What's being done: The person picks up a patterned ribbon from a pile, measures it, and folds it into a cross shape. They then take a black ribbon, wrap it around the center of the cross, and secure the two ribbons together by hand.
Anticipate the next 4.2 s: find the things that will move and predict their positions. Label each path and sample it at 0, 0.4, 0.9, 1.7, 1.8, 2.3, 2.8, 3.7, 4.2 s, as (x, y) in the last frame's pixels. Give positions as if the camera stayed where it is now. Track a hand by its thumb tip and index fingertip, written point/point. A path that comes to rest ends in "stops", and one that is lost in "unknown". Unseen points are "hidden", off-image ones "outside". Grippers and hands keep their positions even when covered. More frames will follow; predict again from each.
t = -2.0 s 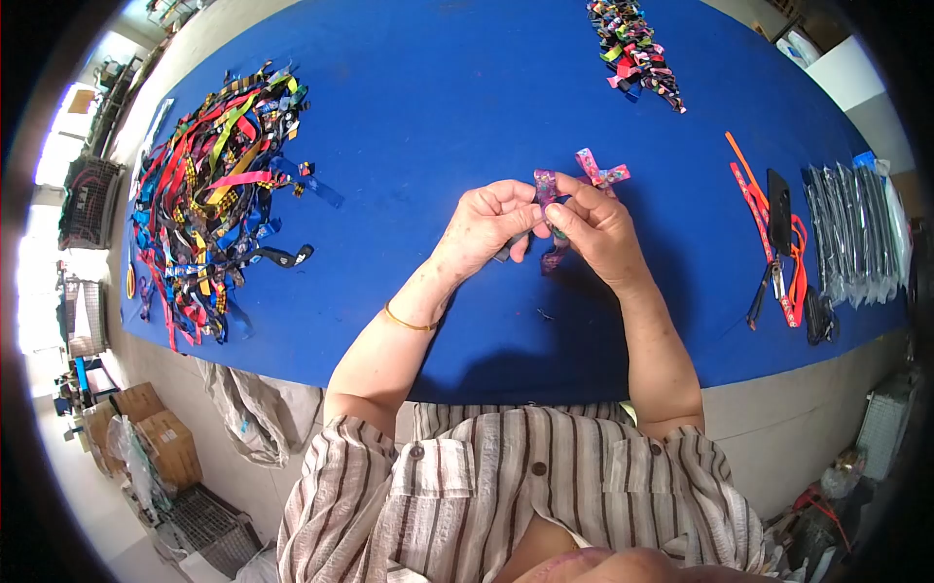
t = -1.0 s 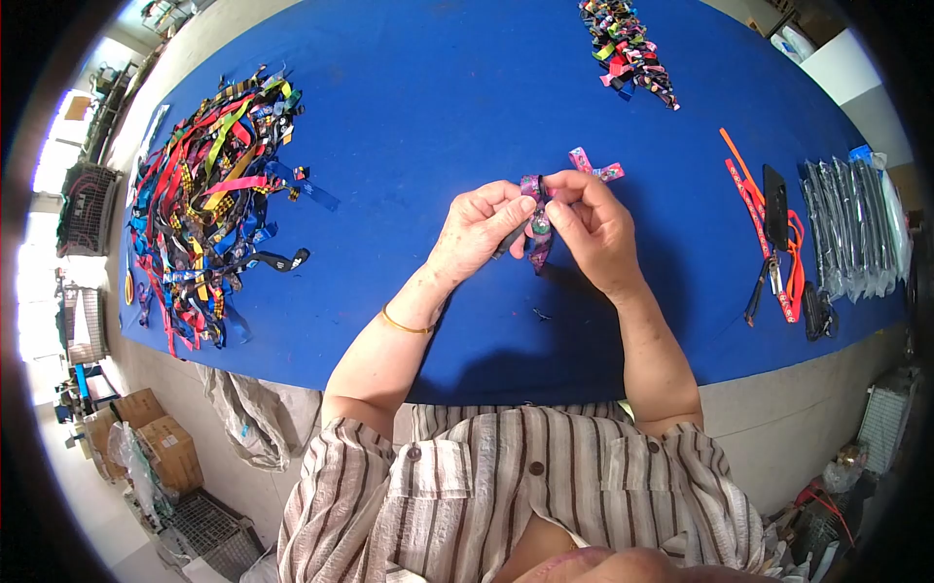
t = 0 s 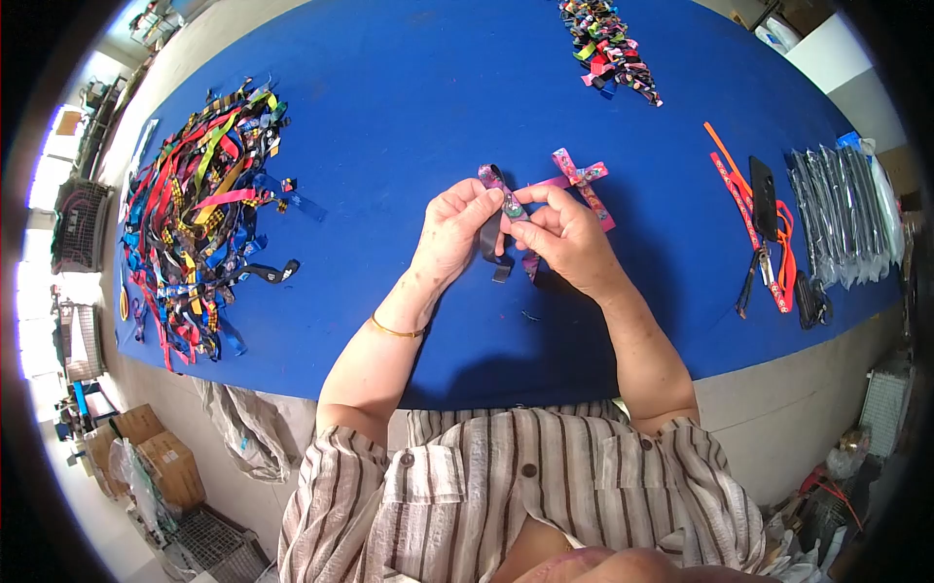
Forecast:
purple patterned and black ribbon: (506, 219) (486, 196) (487, 201) (512, 235) (500, 214) (492, 208) (489, 218) (513, 226) (521, 228)
left hand: (495, 190)/(497, 204) (473, 177)/(481, 188) (472, 177)/(481, 182) (513, 212)/(522, 212) (500, 197)/(513, 195) (473, 183)/(487, 184) (471, 183)/(484, 185) (495, 207)/(510, 215) (514, 217)/(525, 229)
right hand: (515, 223)/(516, 202) (503, 243)/(513, 239) (483, 281)/(498, 281) (521, 216)/(525, 201) (512, 232)/(514, 204) (517, 240)/(520, 213) (535, 217)/(529, 205) (539, 208)/(532, 201) (532, 207)/(521, 214)

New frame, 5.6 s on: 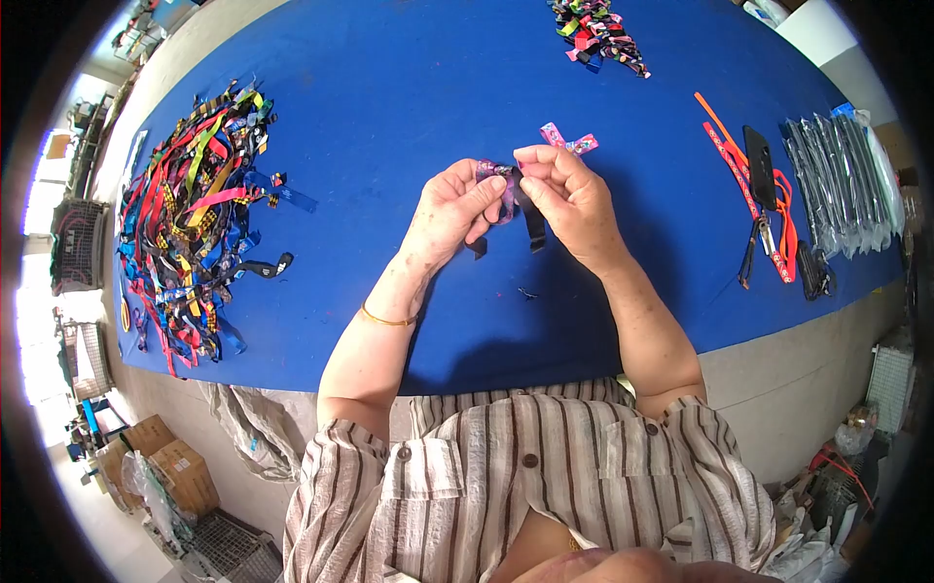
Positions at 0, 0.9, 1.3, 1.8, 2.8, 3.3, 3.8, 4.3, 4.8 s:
left hand: (498, 177)/(502, 183) (504, 180)/(506, 184) (481, 165)/(490, 154) (471, 158)/(488, 166) (449, 151)/(468, 154) (460, 155)/(477, 164) (486, 169)/(496, 188) (494, 179)/(498, 186) (503, 190)/(505, 187)
right hand: (526, 182)/(520, 160) (524, 178)/(528, 158) (553, 154)/(562, 133) (553, 153)/(559, 135) (543, 168)/(552, 139) (533, 171)/(537, 143) (518, 189)/(506, 180) (516, 188)/(517, 193) (522, 182)/(526, 183)

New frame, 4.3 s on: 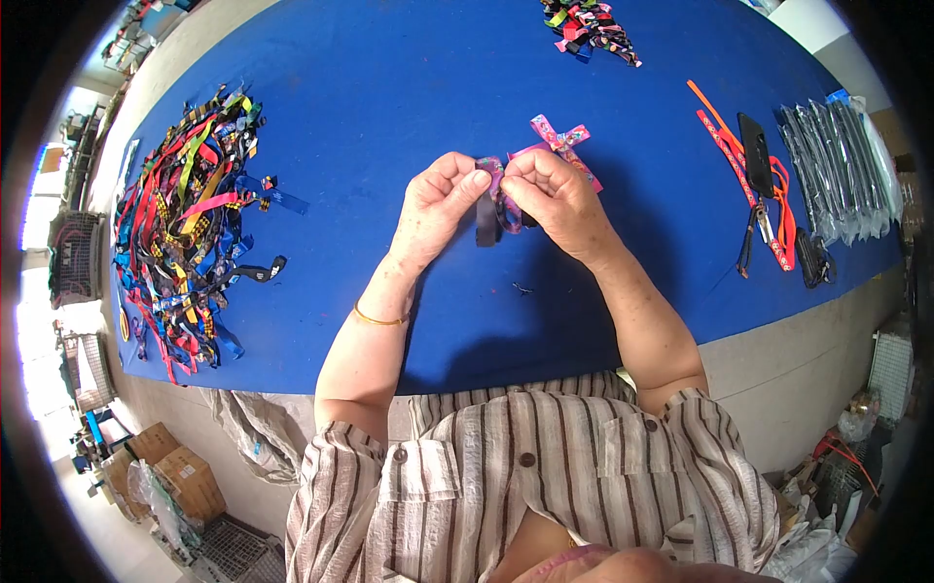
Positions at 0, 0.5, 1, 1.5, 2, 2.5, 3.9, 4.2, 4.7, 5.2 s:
purple patterned and black ribbon: (498, 198) (503, 200) (496, 188) (503, 195) (496, 196) (475, 186) (489, 177) stops
left hand: (483, 174)/(488, 181) (493, 185)/(495, 181) (474, 168)/(482, 159) (498, 189)/(500, 179) (487, 180)/(490, 174) (465, 164)/(465, 162) (455, 157)/(460, 151) (461, 161)/(465, 153) (458, 159)/(463, 150) (446, 153)/(451, 150)
right hand: (506, 182)/(507, 187) (512, 175)/(516, 177) (525, 159)/(521, 153) (517, 170)/(512, 157) (510, 177)/(503, 156) (497, 193)/(491, 184) (512, 169)/(502, 183) (508, 166)/(510, 188) (506, 173)/(510, 168) (505, 200)/(502, 158)

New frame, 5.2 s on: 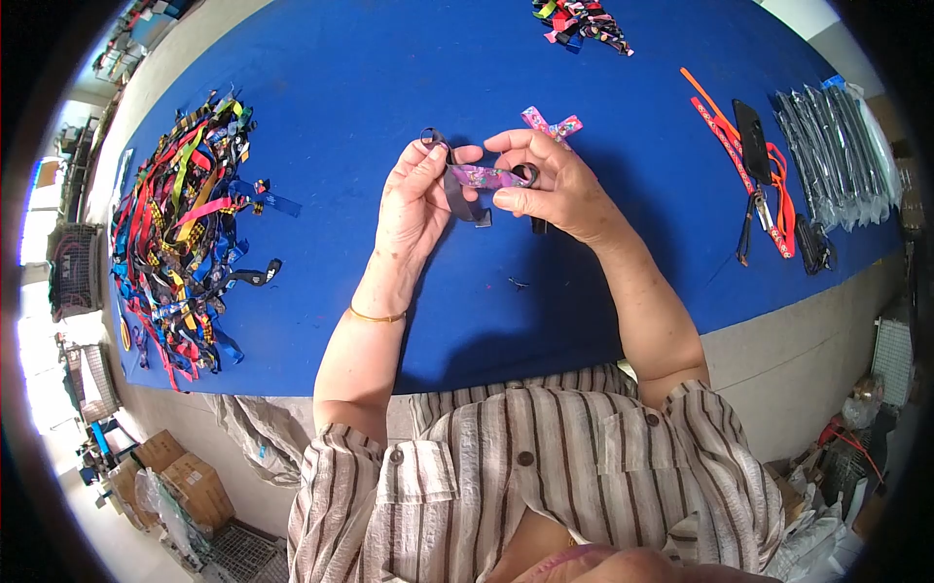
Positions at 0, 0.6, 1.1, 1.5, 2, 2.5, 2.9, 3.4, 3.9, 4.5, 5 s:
purple patterned and black ribbon: (476, 176) (496, 182) (495, 187) (495, 191) (491, 192) (484, 176) (484, 181) (489, 179) (494, 178) (495, 186) (489, 186)
left hand: (435, 149)/(440, 146) (456, 168)/(460, 158) (466, 176)/(470, 170) (474, 178)/(480, 172) (477, 174)/(483, 168) (454, 151)/(461, 154) (460, 154)/(474, 156) (469, 163)/(480, 163) (470, 165)/(463, 157) (477, 172)/(490, 169) (480, 168)/(485, 166)
right hand: (496, 194)/(492, 151) (526, 151)/(501, 165) (510, 183)/(479, 159) (502, 182)/(476, 165) (503, 175)/(483, 194) (514, 160)/(488, 181) (507, 170)/(485, 187) (508, 177)/(485, 155) (510, 173)/(495, 176) (502, 182)/(497, 181) (502, 182)/(500, 190)

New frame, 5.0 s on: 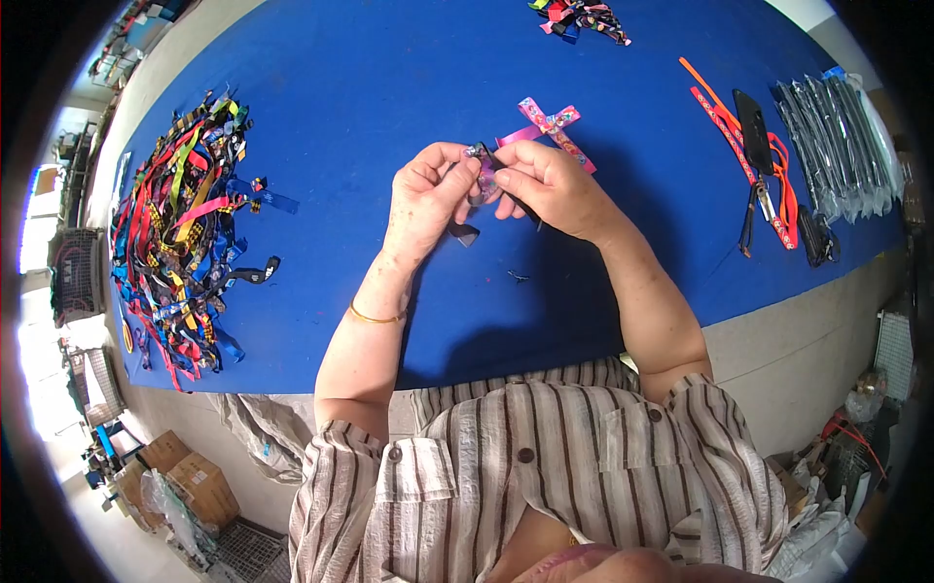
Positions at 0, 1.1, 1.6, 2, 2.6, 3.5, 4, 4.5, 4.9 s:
left hand: (475, 160)/(480, 158) (460, 153)/(459, 128) (432, 138)/(447, 133) (443, 141)/(471, 137) (451, 142)/(468, 137) (471, 159)/(480, 157) (476, 163)/(483, 159) (452, 147)/(457, 139) (454, 150)/(457, 141)
right hand: (498, 174)/(496, 181) (500, 159)/(498, 168) (498, 163)/(500, 171) (494, 168)/(493, 175) (496, 168)/(495, 169) (500, 162)/(498, 163) (499, 159)/(499, 161) (502, 156)/(502, 160) (496, 163)/(494, 155)

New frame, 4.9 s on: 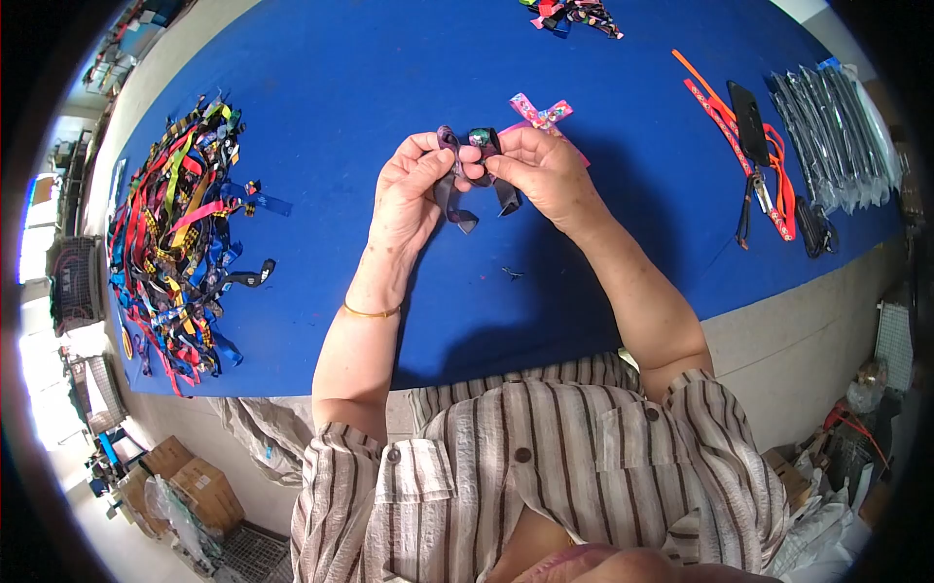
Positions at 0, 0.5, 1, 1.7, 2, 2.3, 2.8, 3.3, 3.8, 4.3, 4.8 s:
purple patterned and black ribbon: (470, 169) (468, 166) (472, 172) (483, 183) (490, 189) (483, 178) (456, 177) (460, 172) (474, 179) (474, 175) (490, 173)
left hand: (445, 148)/(447, 139) (445, 155)/(440, 152) (447, 156)/(460, 143) (485, 173)/(478, 163) (490, 180)/(480, 173) (483, 175)/(471, 171) (461, 159)/(452, 159) (474, 173)/(448, 172) (487, 192)/(457, 186) (470, 181)/(456, 179) (476, 199)/(465, 190)
right hand: (487, 160)/(485, 152) (485, 165)/(488, 150) (487, 164)/(483, 161) (497, 160)/(496, 167) (492, 162)/(488, 170) (497, 148)/(495, 148) (483, 172)/(486, 164) (488, 173)/(477, 138) (490, 192)/(478, 163) (485, 160)/(484, 159) (495, 158)/(490, 169)

